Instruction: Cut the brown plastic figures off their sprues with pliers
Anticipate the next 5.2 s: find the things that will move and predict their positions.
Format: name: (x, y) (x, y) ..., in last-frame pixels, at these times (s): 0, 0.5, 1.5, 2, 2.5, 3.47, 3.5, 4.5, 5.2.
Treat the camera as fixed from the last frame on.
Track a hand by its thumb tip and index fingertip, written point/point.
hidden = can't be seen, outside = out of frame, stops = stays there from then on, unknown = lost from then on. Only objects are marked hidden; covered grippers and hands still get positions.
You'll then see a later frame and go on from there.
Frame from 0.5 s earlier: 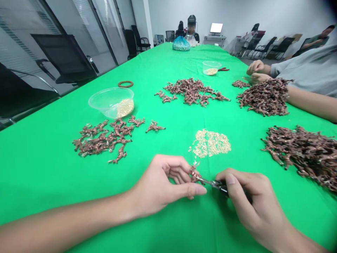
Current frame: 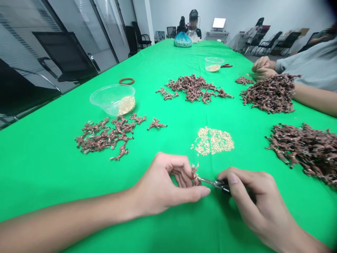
black-handled pliers: (221, 185) (219, 187) (221, 193) (223, 191) (223, 191) (223, 193) (223, 193) (230, 179) (215, 180)
brown plastic figure: (196, 177) (195, 181) (197, 190) (197, 188) (197, 188) (198, 188) (198, 189) (191, 161) (186, 150)
left hand: (210, 197)/(192, 190) (210, 196)/(188, 192) (210, 211)/(185, 200) (208, 206)/(189, 199) (207, 206)/(190, 198) (209, 208)/(190, 199) (209, 208)/(190, 199) (200, 172)/(192, 171) (195, 156)/(190, 157)
right hand: (225, 178)/(221, 191) (223, 179)/(219, 191) (223, 185)/(230, 206) (226, 183)/(226, 197) (225, 183)/(227, 199) (227, 184)/(227, 200) (227, 184)/(226, 198) (236, 179)/(231, 173) (218, 179)/(218, 177)

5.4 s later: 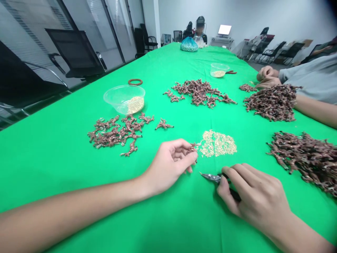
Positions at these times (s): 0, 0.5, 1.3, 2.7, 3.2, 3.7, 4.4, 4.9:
black-handled pliers: (219, 179) (222, 181) (212, 187) (225, 182) (226, 187) (230, 173) (229, 177) (226, 177)
brown plastic figure: (193, 150) (193, 153) (188, 155) (184, 185) (182, 186) (195, 161) (199, 165) (203, 165)
left hand: (202, 156)/(196, 157) (199, 156)/(197, 159) (201, 158)/(194, 163) (205, 185)/(209, 181) (207, 189)/(211, 186) (202, 162)/(204, 164) (213, 171)/(204, 166) (213, 173)/(205, 168)
right hand: (223, 179)/(224, 179) (226, 177)/(222, 181) (215, 186)/(214, 185) (227, 172)/(221, 189) (226, 172)/(220, 195) (236, 164)/(224, 178) (235, 167)/(225, 182) (231, 169)/(226, 187)

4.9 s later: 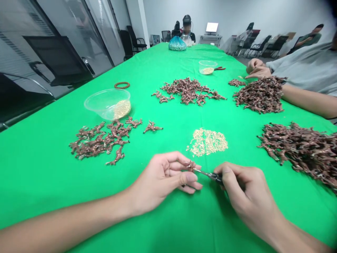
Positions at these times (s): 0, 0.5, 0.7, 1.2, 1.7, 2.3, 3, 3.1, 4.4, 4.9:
black-handled pliers: (216, 177) (216, 180) (216, 180) (216, 182) (217, 182) (216, 183) (218, 181) (218, 181) (223, 174) (220, 177)
brown plastic figure: (190, 167) (191, 171) (191, 174) (190, 178) (189, 178) (189, 183) (191, 177) stops
left hand: (200, 176)/(193, 171) (200, 180)/(192, 174) (202, 183)/(194, 175) (199, 182)/(197, 176) (198, 180)/(198, 176) (196, 185)/(201, 181) (195, 184)/(201, 173) (195, 183)/(200, 175) (195, 179)/(197, 169) (196, 180)/(199, 171)
right hand: (220, 169)/(217, 187) (218, 170)/(215, 187) (218, 171)/(216, 189) (219, 173)/(217, 191) (220, 172)/(216, 191) (220, 172)/(215, 192) (224, 170)/(222, 193) (224, 170)/(225, 196) (225, 167)/(223, 183) (226, 177)/(221, 169)

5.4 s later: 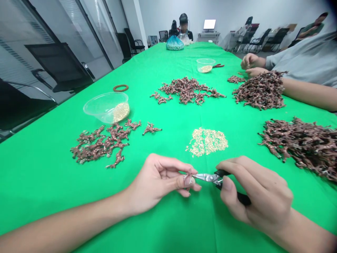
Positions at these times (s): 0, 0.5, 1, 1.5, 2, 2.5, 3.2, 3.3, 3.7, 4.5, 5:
black-handled pliers: (218, 180) (217, 183) (220, 176) (219, 182) (219, 183) (216, 187) (218, 186) (218, 186) (217, 185) (215, 189) (218, 181)
brown plastic figure: (189, 180) (190, 185) (189, 180) (189, 183) (189, 184) (190, 187) (187, 187) (186, 188) (186, 189) (189, 190) (189, 181)
left hand: (196, 184)/(198, 175) (197, 186)/(200, 179) (197, 182)/(198, 175) (196, 185)/(197, 176) (196, 187)/(198, 179) (197, 191)/(198, 184) (196, 187)/(196, 181) (195, 187)/(196, 181) (194, 183)/(194, 181) (196, 190)/(196, 187) (194, 174)/(197, 175)
right hand: (224, 180)/(220, 172) (220, 174)/(221, 193) (223, 172)/(224, 186) (227, 183)/(220, 172) (225, 184)/(219, 175) (218, 176)/(225, 204) (226, 187)/(219, 176) (225, 189)/(220, 177) (225, 188)/(220, 177) (217, 177)/(218, 201) (226, 181)/(219, 172)

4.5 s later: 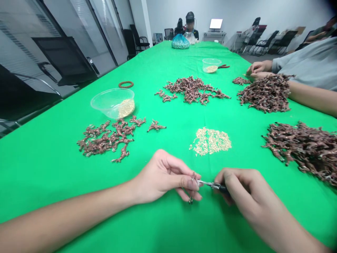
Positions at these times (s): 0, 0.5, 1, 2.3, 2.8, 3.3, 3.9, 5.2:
black-handled pliers: (218, 186) (222, 179) (220, 178) (225, 179) (224, 182) (223, 182) (222, 186) (222, 182)
brown plastic figure: (193, 186) (193, 178) (193, 180) (196, 183) (197, 182) (197, 182) (195, 185) (194, 182)
left hand: (201, 186)/(200, 183) (198, 170)/(201, 172) (199, 171)/(200, 176) (200, 181)/(203, 180) (197, 175)/(205, 176) (197, 173)/(204, 177) (201, 178)/(205, 182) (199, 172)/(202, 181)
right hand: (221, 175)/(220, 198) (230, 179)/(223, 171) (225, 183)/(223, 173) (227, 173)/(222, 182) (232, 185)/(227, 175) (227, 189)/(225, 179) (230, 188)/(225, 182) (223, 186)/(223, 179)

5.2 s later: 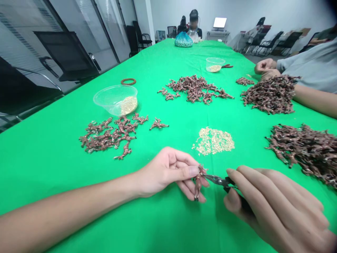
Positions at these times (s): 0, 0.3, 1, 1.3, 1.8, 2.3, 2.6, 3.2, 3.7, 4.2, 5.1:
black-handled pliers: (226, 183) (226, 183) (225, 184) (226, 187) (227, 193) (236, 189) (232, 186) (228, 185) (225, 194) (230, 184) (227, 184)
brown plastic figure: (199, 182) (197, 184) (197, 183) (201, 183) (200, 189) (198, 185) (198, 185) (197, 185) (197, 189) (197, 182) (197, 183)
left hand: (203, 172)/(206, 180) (203, 173)/(209, 186) (204, 176)/(210, 187) (205, 195)/(209, 185) (205, 203)/(217, 190) (202, 192)/(206, 178) (203, 192)/(206, 179) (203, 190)/(203, 179) (205, 191)/(207, 184) (203, 184)/(205, 175) (202, 184)/(205, 177)

